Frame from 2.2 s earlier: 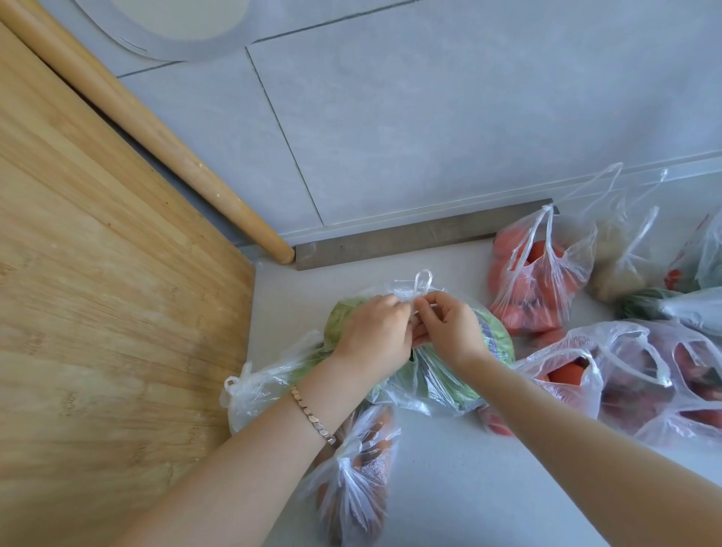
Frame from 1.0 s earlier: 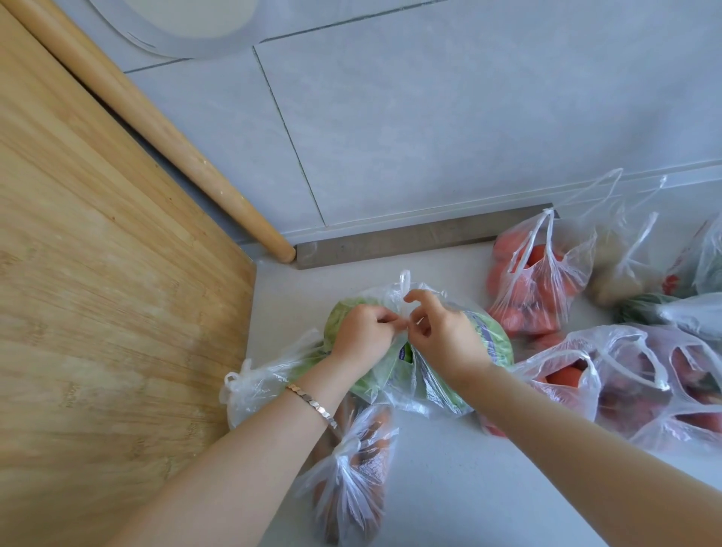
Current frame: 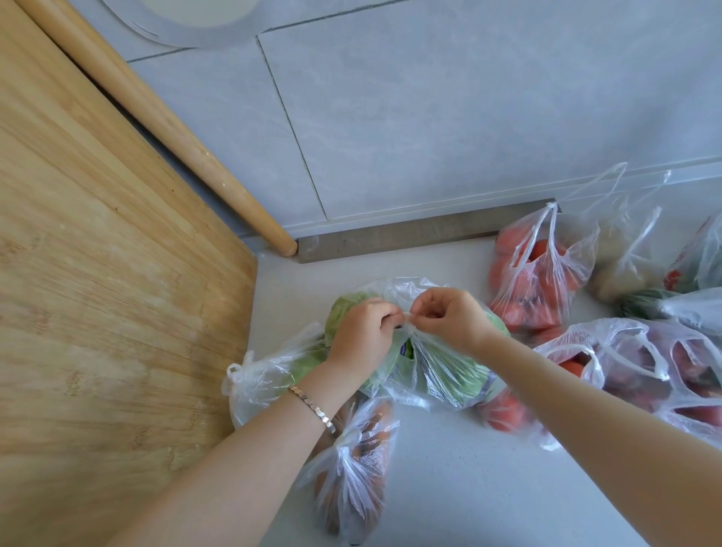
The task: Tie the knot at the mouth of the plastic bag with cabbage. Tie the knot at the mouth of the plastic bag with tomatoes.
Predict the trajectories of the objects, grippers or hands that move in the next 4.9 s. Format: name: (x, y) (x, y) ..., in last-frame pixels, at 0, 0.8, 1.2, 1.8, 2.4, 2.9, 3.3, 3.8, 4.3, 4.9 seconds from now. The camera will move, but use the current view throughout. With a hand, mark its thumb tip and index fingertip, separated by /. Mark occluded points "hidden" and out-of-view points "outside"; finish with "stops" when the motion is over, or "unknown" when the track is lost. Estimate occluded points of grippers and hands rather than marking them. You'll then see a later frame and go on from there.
plastic bag of tomatoes: (544, 383) (544, 383) (544, 383) (544, 383) (559, 388) (568, 393) (565, 432) (568, 464) (553, 463) (525, 454)
left hand: (400, 309)/(403, 317) (404, 318)/(403, 320) (386, 316)/(390, 329) (460, 311)/(456, 300) (585, 331)/(594, 369) (587, 353)/(579, 385) (535, 376)/(555, 384) (598, 450)/(600, 380) (602, 436)/(575, 460) (563, 507)/(539, 407)
right hand: (407, 319)/(414, 318) (407, 326)/(405, 330) (421, 343)/(418, 342) (514, 328)/(506, 327) (701, 376)/(675, 350) (625, 331)/(652, 372) (657, 389)/(627, 396) (596, 448)/(633, 443) (594, 403)/(641, 408) (579, 511)/(550, 402)

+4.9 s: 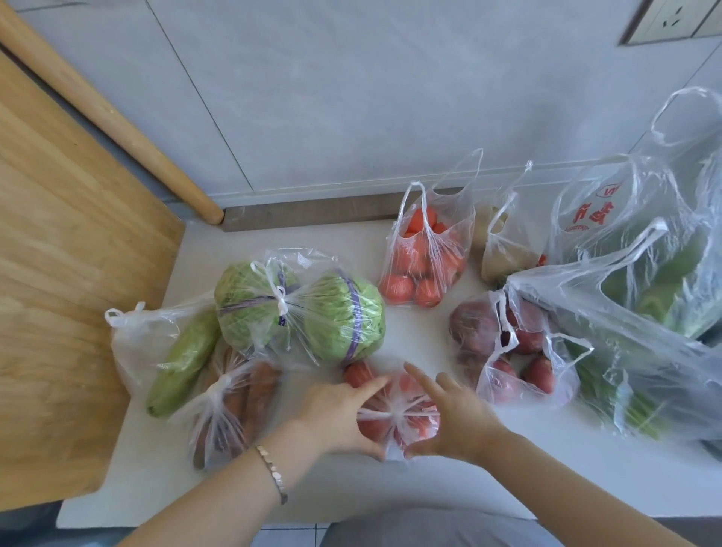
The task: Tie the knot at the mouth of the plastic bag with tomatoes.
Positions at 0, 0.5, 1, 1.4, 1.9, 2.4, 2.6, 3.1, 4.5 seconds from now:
left hand: (390, 446)/(393, 364) (400, 419)/(391, 354) (363, 377)/(343, 392) (372, 333)/(370, 353) (404, 346)/(424, 346) (404, 352)/(402, 350) (384, 364)/(386, 343) (411, 371)/(407, 378) (400, 366)/(397, 370)
right hand: (403, 449)/(404, 361) (403, 429)/(407, 363) (443, 389)/(471, 391) (416, 371)/(421, 338) (401, 376)/(397, 368) (406, 370)/(403, 373) (409, 363)/(409, 373) (404, 367)/(410, 368) (405, 385)/(418, 379)

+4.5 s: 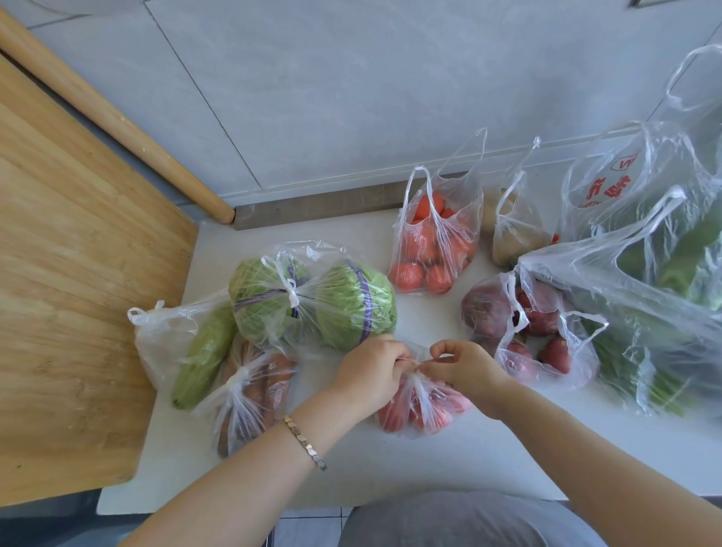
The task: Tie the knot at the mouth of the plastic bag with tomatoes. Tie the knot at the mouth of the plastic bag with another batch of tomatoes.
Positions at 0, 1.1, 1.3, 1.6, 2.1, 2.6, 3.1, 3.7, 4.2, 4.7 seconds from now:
plastic bag of tomatoes: (420, 398) (413, 398) (413, 395) (416, 396) (410, 395) (424, 398) (339, 403) (349, 383) stops
plastic bag of tomatoes: (432, 244) (432, 244) (432, 244) (432, 244) (432, 244) (432, 244) (432, 244) (433, 239) (434, 225) (438, 256)
left hand: (412, 352)/(409, 356) (402, 363)/(403, 374) (400, 353)/(397, 366) (398, 356)/(399, 359) (382, 355)/(386, 363) (427, 379)/(415, 375) (336, 382)/(314, 387) (423, 189)/(422, 192) (404, 167)/(385, 177) (405, 185)/(408, 176)
right hand: (418, 370)/(431, 364) (433, 401)/(440, 401) (431, 375)/(432, 379) (429, 367)/(428, 361) (427, 380)/(452, 404) (444, 334)/(447, 366) (419, 312)/(427, 341) (469, 174)/(481, 160) (460, 150)/(474, 159) (468, 188)/(449, 189)

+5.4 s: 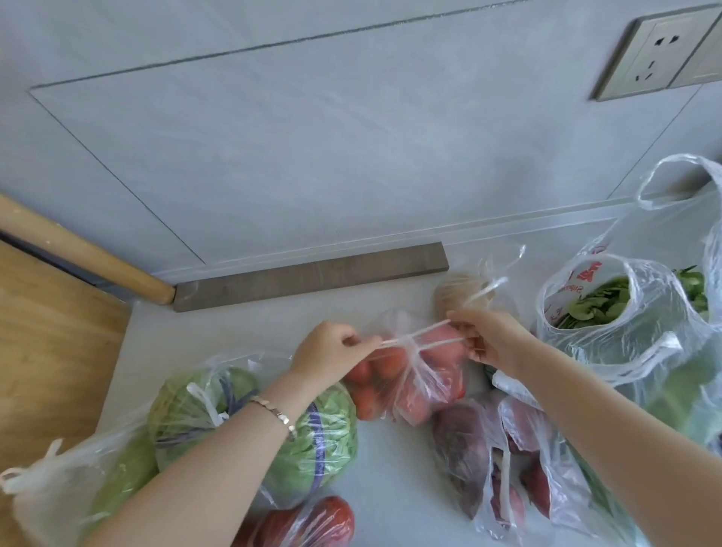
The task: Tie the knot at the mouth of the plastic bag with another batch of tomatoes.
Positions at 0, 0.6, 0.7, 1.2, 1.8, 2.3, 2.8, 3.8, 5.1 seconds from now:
left hand: (383, 339)/(361, 358) (388, 355)/(372, 374) (379, 362)/(370, 377) (415, 331)/(416, 342) (386, 325)/(386, 334) (382, 363)/(371, 375) (416, 318)/(424, 316) (404, 346)/(406, 352) (395, 339)/(391, 352)
right hand: (443, 319)/(456, 324) (461, 336)/(468, 339) (465, 343)/(474, 348) (418, 302)/(425, 298) (391, 341)/(384, 344) (400, 351)/(399, 365) (403, 347)/(403, 364) (405, 333)/(419, 329) (406, 352)/(410, 351)

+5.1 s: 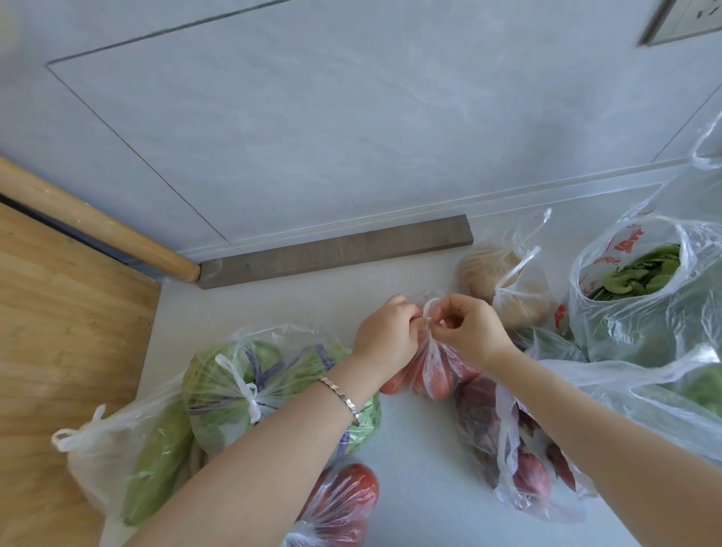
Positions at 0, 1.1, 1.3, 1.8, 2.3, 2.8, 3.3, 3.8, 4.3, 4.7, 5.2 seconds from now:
left hand: (418, 313)/(413, 326) (428, 321)/(422, 333) (430, 318)/(426, 334) (429, 317)/(433, 325) (432, 325)/(435, 315) (431, 322)/(438, 319) (433, 323)/(428, 322) (428, 323)/(425, 320) (434, 331)/(430, 325) stops
right hand: (429, 326)/(434, 324) (430, 331)/(436, 323) (424, 323)/(429, 308) (427, 309)/(431, 303) (433, 297)/(430, 299) (424, 305)/(430, 302) (434, 303)/(453, 288) (425, 322)/(434, 308) (433, 324)/(428, 322) (436, 325)/(434, 329) (430, 341)/(433, 334)

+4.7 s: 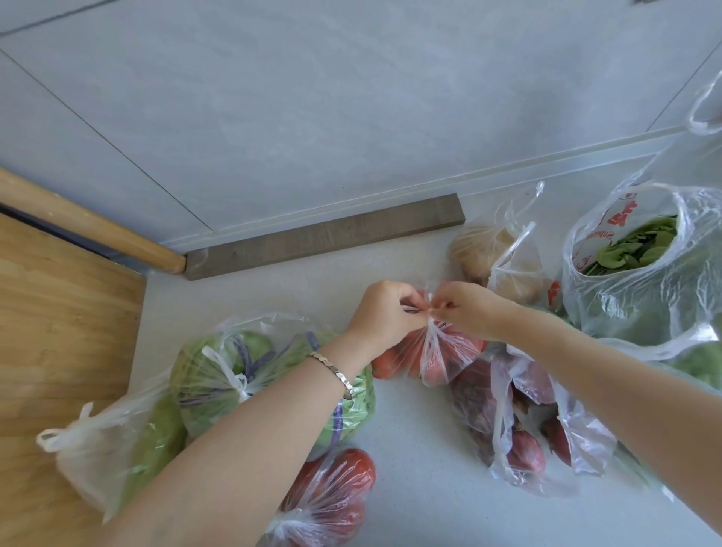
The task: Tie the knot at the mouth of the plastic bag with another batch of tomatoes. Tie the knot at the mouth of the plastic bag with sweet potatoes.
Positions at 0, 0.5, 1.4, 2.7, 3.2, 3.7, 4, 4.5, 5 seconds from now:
plastic bag of tomatoes: (428, 341) (423, 334) (431, 333) (423, 357) stops
plastic bag of sweet potatoes: (520, 418) (520, 418) (520, 418) (471, 529) (467, 491) (459, 459) (459, 460) (463, 470) (460, 483)
left hand: (426, 312)/(426, 307) (428, 315)/(425, 311) (434, 294)/(428, 287) (465, 522)/(472, 406) (457, 465)/(438, 464) (429, 476)/(412, 509) (442, 462)/(407, 491) (397, 407)/(393, 441) (464, 413)/(487, 406)
right hand: (428, 307)/(427, 311) (422, 324)/(425, 316) (458, 325)/(441, 322) outside/(432, 516) (477, 427)/(494, 440) (516, 436)/(527, 442) (510, 431)/(515, 440) (516, 417)/(512, 413) (462, 441)/(461, 461)

